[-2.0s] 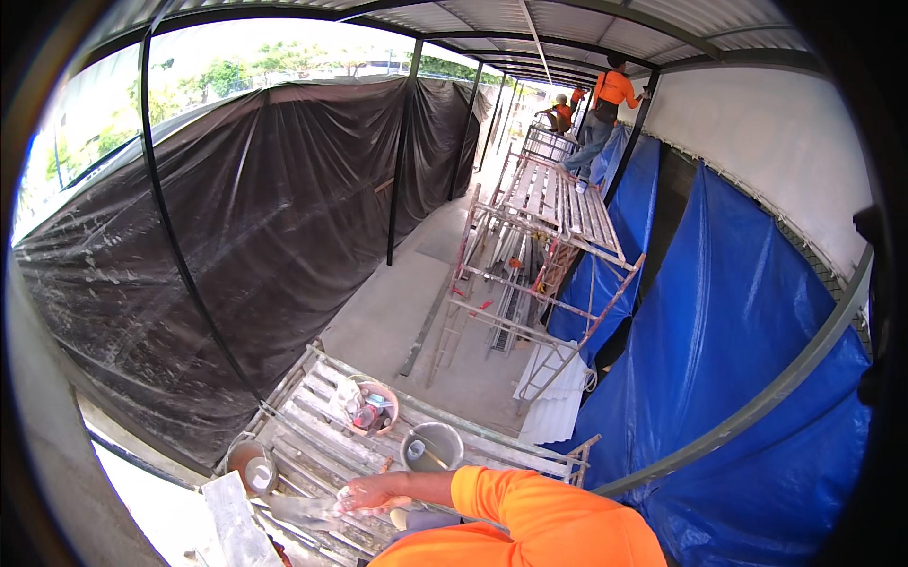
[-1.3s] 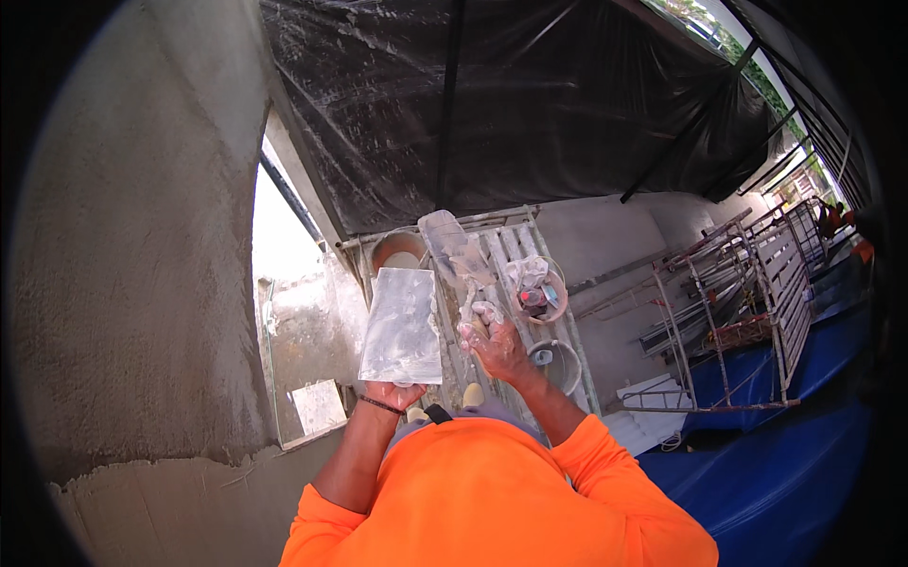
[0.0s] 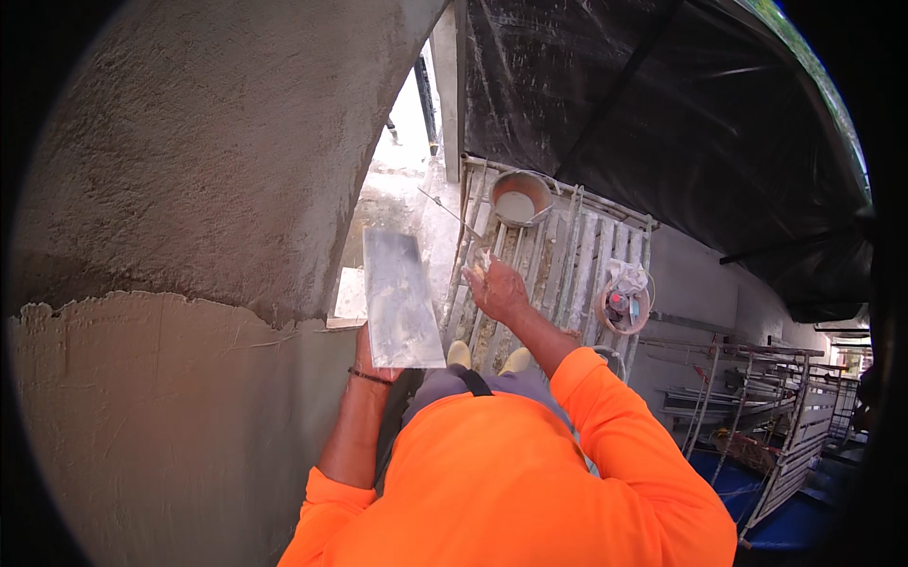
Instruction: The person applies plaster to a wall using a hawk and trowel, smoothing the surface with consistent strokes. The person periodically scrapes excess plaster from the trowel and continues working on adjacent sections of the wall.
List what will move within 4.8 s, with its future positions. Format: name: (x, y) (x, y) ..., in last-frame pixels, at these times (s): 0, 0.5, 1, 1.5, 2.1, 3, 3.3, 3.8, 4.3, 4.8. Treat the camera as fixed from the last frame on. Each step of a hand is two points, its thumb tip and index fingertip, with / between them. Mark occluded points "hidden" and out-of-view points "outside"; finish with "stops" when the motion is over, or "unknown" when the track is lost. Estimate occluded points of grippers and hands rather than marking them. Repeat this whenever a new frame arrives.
rectangular steel finishing trowel with wooden handle: (402, 299) (379, 359) (431, 350) (481, 363) (490, 343) (535, 297) stops
narrow mason's trowel with pale handle: (461, 227) (433, 263) (488, 315) (577, 392) (548, 439) (604, 393) stops
left hand: (374, 307)/(396, 297) (359, 357)/(379, 349) (418, 343)/(435, 344) (472, 353)/(481, 361) (487, 333)/(488, 341) (534, 284)/(533, 291) (527, 284)/(523, 287) (528, 294)/(521, 294) (532, 292)/(525, 293) (534, 291)/(529, 289)
right hand: (468, 276)/(481, 261) (435, 297)/(447, 287) (482, 339)/(488, 340) (562, 397)/(560, 403) (533, 442)/(536, 447) (604, 403)/(609, 403) (626, 388)/(632, 388) (577, 356)/(583, 358) (584, 390)/(588, 391) (600, 381)/(602, 384)

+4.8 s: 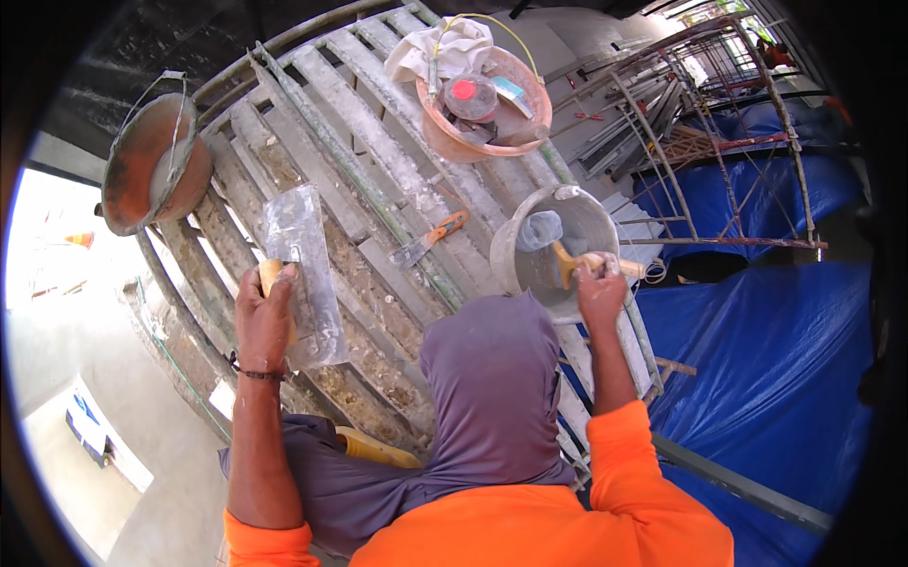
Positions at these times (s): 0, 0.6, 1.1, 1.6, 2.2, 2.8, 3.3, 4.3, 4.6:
rectangular steel finishing trowel with wooden handle: (304, 279) (301, 288) (296, 294) (303, 318) (290, 320) (273, 314) (264, 319) (188, 294) (178, 292)
wide wooden paintbrush: (572, 264) (604, 268) (330, 217) (281, 222) (266, 239) (268, 213) (276, 220) (268, 230) (300, 261)
left hand: (288, 269)/(283, 274) (287, 266)/(281, 279) (282, 269)/(273, 286) (297, 296)/(279, 301) (289, 311)/(269, 312) (268, 301)/(251, 309) (256, 299)/(242, 311) (178, 290)/(177, 295) (163, 299)/(168, 297)
right hand: (580, 259)/(586, 258) (641, 246)/(649, 240) (333, 147)/(358, 146) (263, 181)/(278, 159) (283, 242)/(288, 217) (279, 231)/(279, 208) (298, 227)/(302, 204) (270, 259)/(273, 234) (302, 278)/(310, 252)

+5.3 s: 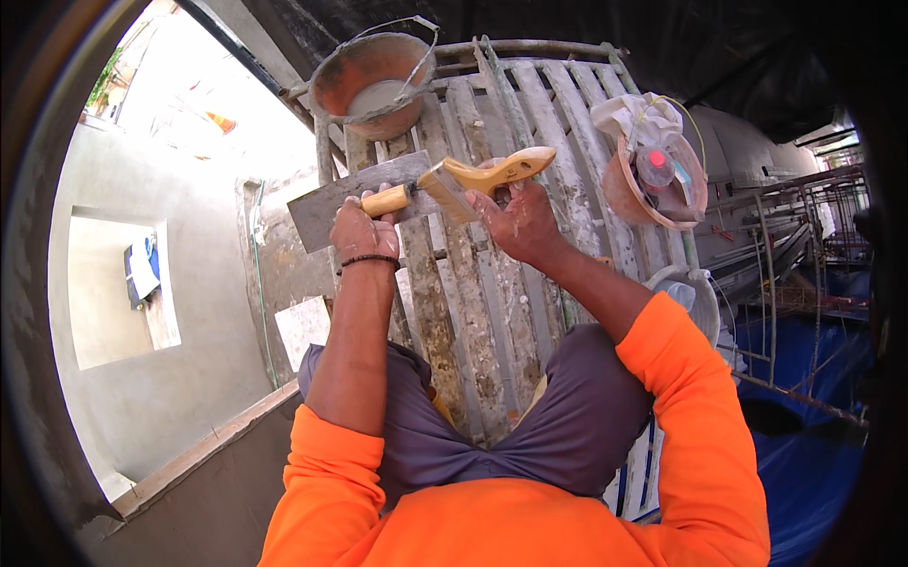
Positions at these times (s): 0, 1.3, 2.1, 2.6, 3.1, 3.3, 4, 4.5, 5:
rectangular steel finishing trowel with wooden handle: (366, 200) (475, 253) (464, 250) (464, 250) (452, 237) (468, 249) (437, 226) (456, 232) (436, 223)
wide wooden paintbrush: (475, 179) (477, 174) (497, 182) (508, 174) (503, 183) (472, 162) (530, 194) (474, 168) (530, 184)
left hand: (351, 196)/(353, 196) (482, 267)/(484, 263) (473, 269)/(475, 263) (475, 270)/(477, 264) (464, 259)/(466, 252) (473, 263)/(479, 258) (443, 241)/(449, 238) (456, 245)/(462, 241) (435, 232)/(441, 228)
right hand: (468, 208)/(479, 196) (478, 192)/(498, 180) (491, 202)/(509, 185) (501, 188)/(521, 180) (501, 202)/(519, 186) (474, 184)/(474, 165) (531, 207)/(528, 191) (476, 189)/(494, 177) (527, 199)/(543, 186)

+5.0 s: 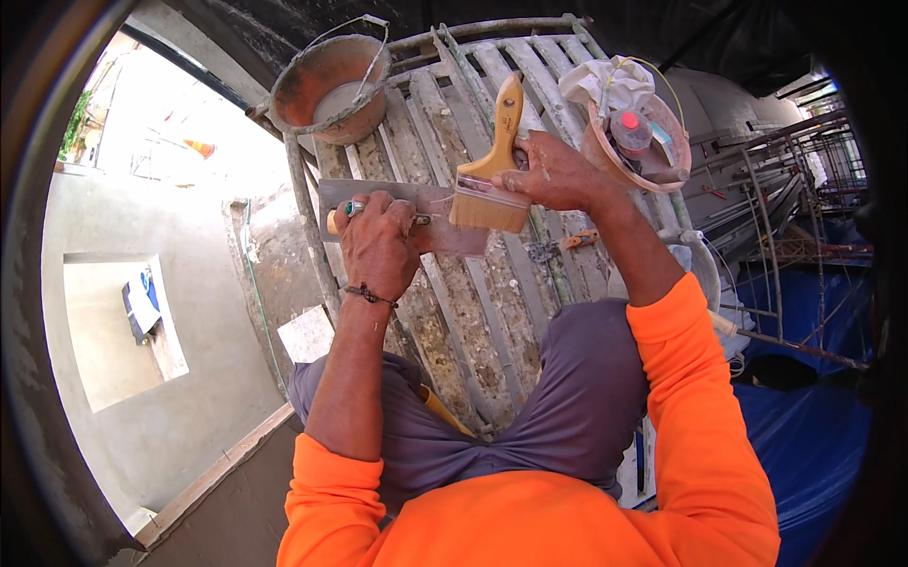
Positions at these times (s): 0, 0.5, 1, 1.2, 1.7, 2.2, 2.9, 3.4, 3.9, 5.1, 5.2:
rectangular steel finishing trowel with wooden handle: (404, 218) (447, 264) (451, 262) (413, 209) (329, 175) (318, 182) (326, 169) (364, 210) (374, 203) (324, 192) (311, 193)
wide wooden paintbrush: (497, 164) (410, 157) (432, 134) (496, 100) (410, 111) (467, 119) (409, 157) (453, 99) (432, 213) (438, 220) (454, 203)
left hand: (405, 228)/(410, 223) (471, 269)/(472, 263) (468, 271)/(471, 269) (380, 222)/(386, 203) (354, 205)/(342, 167) (328, 208)/(306, 172) (346, 206)/(323, 171) (358, 221)/(353, 201) (338, 198)/(365, 180) (294, 192)/(312, 168) (284, 195)/(300, 170)
right hand: (495, 180)/(512, 165) (412, 174)/(434, 160) (438, 155)/(456, 138) (489, 106)/(498, 105) (389, 156)/(396, 94) (452, 146)/(457, 114) (403, 192)/(403, 153) (441, 106)/(445, 79) (441, 210)/(417, 172) (445, 237)/(419, 208) (455, 225)/(431, 193)

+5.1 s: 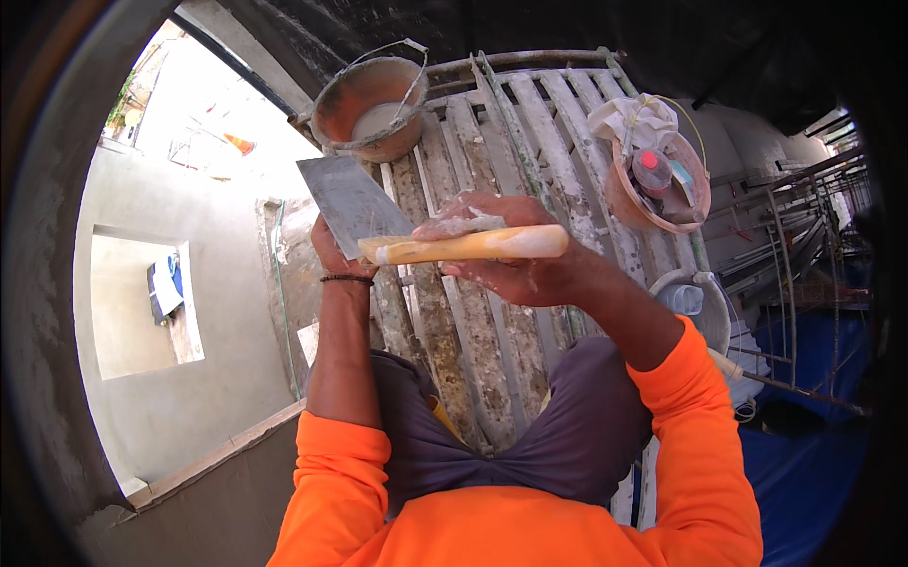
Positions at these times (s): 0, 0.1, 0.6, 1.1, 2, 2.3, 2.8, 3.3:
rectangular steel finishing trowel with wooden handle: (356, 208) (344, 208) (369, 211) (406, 219) (564, 217) (648, 289) (667, 331) (671, 328)
wide wooden paintbrush: (454, 247) (469, 233) (547, 196) (723, 351) hidden hidden hidden hidden
left hand: (328, 204)/(347, 185) (319, 206)/(336, 185) (335, 201)/(340, 203) (388, 201)/(382, 201) (575, 231)/(565, 202) (608, 286)/(609, 265) (515, 284)/(518, 275) (514, 287)/(517, 275)
right hand: (460, 263)/(437, 235) (469, 253)/(448, 223) (545, 213)/(539, 182) (713, 350)/(724, 336) (616, 280)/(621, 258) (662, 323)/(676, 307) (672, 367)/(687, 351) (683, 352)/(705, 337)

